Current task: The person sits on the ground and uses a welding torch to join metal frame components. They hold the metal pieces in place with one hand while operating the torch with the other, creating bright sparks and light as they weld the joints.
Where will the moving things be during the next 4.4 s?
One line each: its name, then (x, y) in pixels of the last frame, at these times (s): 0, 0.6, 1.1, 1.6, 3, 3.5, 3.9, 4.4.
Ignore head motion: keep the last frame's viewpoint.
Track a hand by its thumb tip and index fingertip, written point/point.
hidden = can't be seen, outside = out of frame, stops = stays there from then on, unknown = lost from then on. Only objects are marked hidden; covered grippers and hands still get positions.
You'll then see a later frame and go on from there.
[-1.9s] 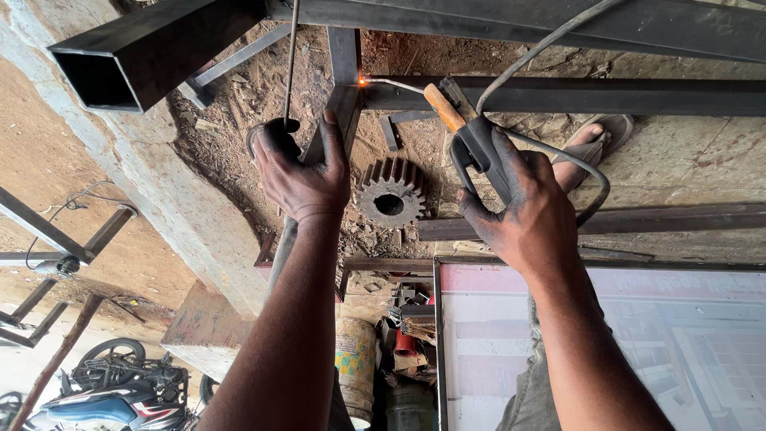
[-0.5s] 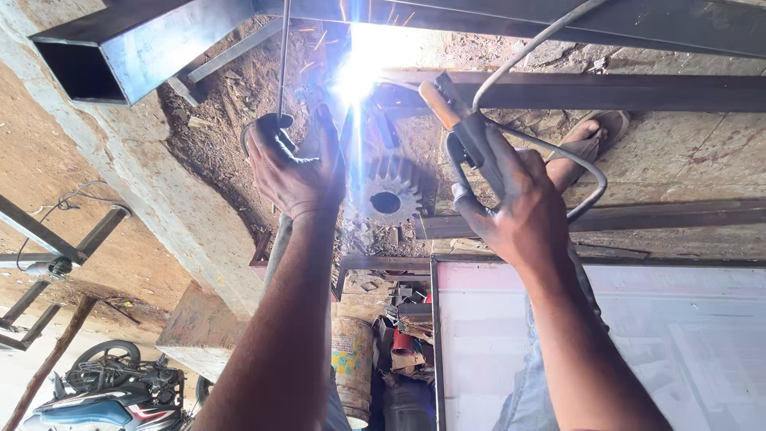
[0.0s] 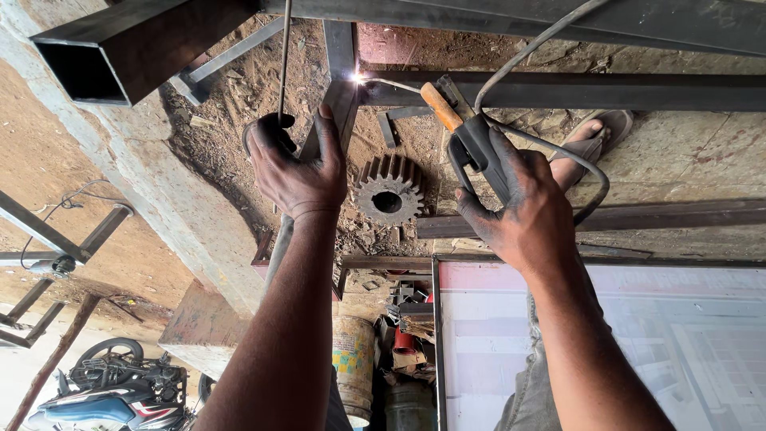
black and orange welding electrode holder with rod: (469, 133) (472, 120) (449, 127) (459, 128) (462, 124) (459, 125) (485, 120) (470, 112)
left hand: (321, 107)/(286, 122) (315, 106)/(286, 122) (325, 112)/(291, 124) (340, 125)/(258, 115) (339, 126)/(275, 119) (335, 127)/(273, 122) (339, 122)/(309, 136) (335, 125)/(262, 118)
right hand: (460, 199)/(497, 129) (461, 189)/(503, 117) (444, 194)/(481, 122) (452, 191)/(489, 118) (452, 189)/(492, 112) (451, 190)/(487, 112) (472, 154)/(487, 124) (459, 173)/(496, 100)

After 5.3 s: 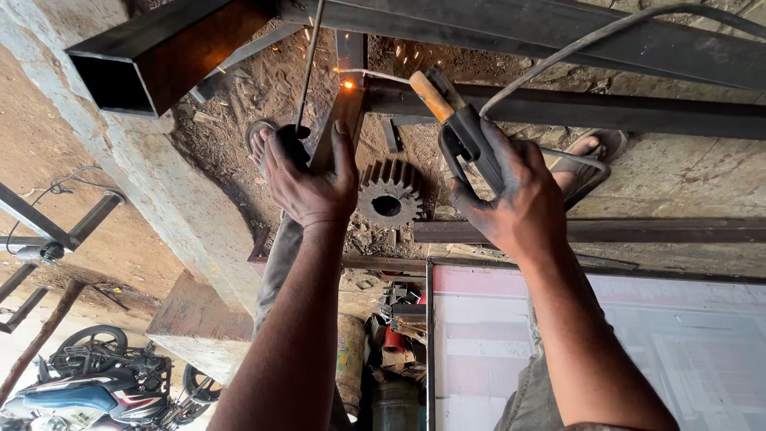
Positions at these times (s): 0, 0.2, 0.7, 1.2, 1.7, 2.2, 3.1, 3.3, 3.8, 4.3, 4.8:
left hand: (335, 128)/(290, 128) (336, 129)/(265, 122) (333, 126)/(259, 122) (330, 129)/(257, 126) (332, 118)/(298, 128) (326, 123)/(279, 125) (330, 122)/(276, 120) (334, 124)/(264, 118) (333, 123)/(294, 127) (331, 125)/(263, 121) (333, 122)/(286, 123)

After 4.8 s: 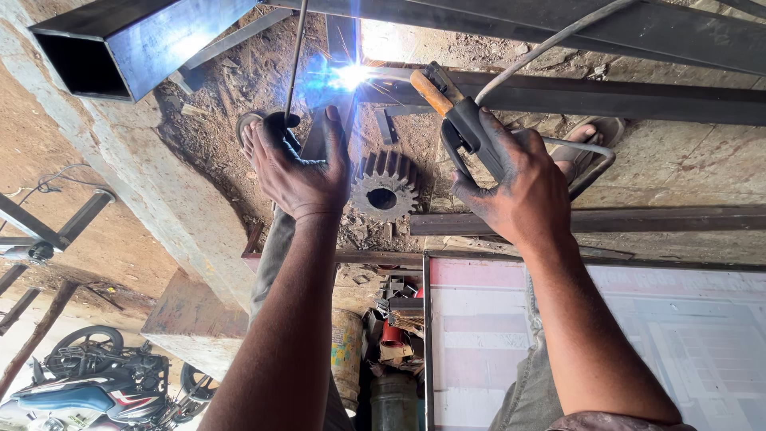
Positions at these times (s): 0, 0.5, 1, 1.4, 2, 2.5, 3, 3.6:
left hand: (327, 114)/(280, 115) (323, 118)/(273, 119) (326, 107)/(266, 109) (326, 112)/(289, 120) (325, 114)/(276, 118) (328, 114)/(252, 111) (322, 106)/(289, 121) (320, 96)/(286, 113)

